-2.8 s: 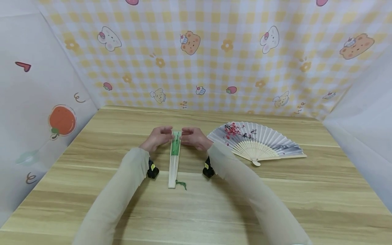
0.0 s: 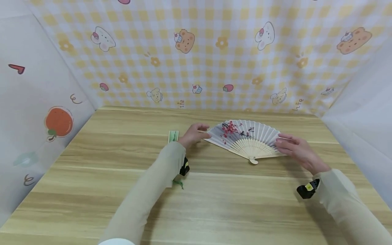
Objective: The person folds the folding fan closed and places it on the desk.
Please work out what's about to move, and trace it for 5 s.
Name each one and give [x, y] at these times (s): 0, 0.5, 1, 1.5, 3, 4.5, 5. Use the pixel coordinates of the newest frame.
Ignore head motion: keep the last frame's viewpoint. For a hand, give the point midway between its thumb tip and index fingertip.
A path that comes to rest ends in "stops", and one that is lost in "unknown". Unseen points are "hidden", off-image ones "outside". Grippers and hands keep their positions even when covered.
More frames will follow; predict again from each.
left hand: [208, 131] [206, 135] [206, 135] [205, 136] [205, 136] stops
right hand: [278, 140] [294, 137] [304, 141] unknown

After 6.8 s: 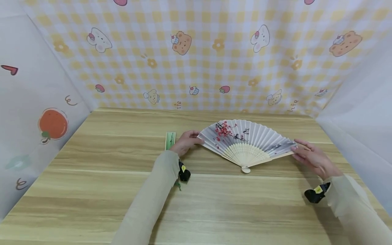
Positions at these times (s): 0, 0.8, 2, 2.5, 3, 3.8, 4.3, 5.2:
white folding fan with red blossoms: [246, 144] [246, 139] [244, 134] [239, 131] [234, 129] [225, 122] [224, 127] [224, 134]
left hand: [201, 139] [200, 137] [194, 137] [188, 134] [182, 131] [171, 124] [171, 123] [176, 125]
right hand: [294, 145] [298, 145] [296, 138] [292, 135] [287, 132] [278, 127] [276, 127] [271, 125]

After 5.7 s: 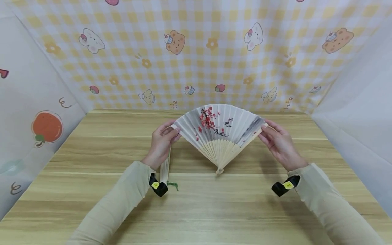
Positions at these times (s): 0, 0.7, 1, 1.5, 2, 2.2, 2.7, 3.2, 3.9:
white folding fan with red blossoms: [219, 137] [220, 142] [220, 143] [221, 146] [220, 151] [220, 151] [220, 154] [220, 157] [220, 159]
left hand: [175, 125] [180, 127] [181, 127] [185, 128] [187, 128] [187, 128] [192, 127] [196, 127] [200, 127]
right hand: [262, 123] [257, 124] [256, 124] [254, 124] [250, 125] [249, 126] [246, 127] [242, 127] [239, 127]

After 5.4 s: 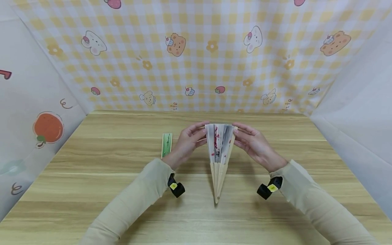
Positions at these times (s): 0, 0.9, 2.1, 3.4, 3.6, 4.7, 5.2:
left hand: [205, 127] [210, 129] [212, 131] [216, 133] stops
right hand: [232, 127] [229, 129] [228, 129] [226, 131] stops

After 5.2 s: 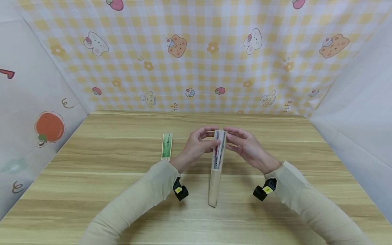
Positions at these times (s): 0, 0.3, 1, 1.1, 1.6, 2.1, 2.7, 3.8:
white folding fan with red blossoms: [217, 167] [217, 168] [214, 162] [214, 162] [213, 160] [214, 158] [214, 160] [213, 162]
left hand: [217, 135] [217, 135] [213, 131] [212, 130] [210, 130] [210, 131] [208, 135] [206, 138]
right hand: [223, 132] [222, 131] [215, 128] [214, 128] [212, 128] [212, 130] [213, 135] [212, 138]

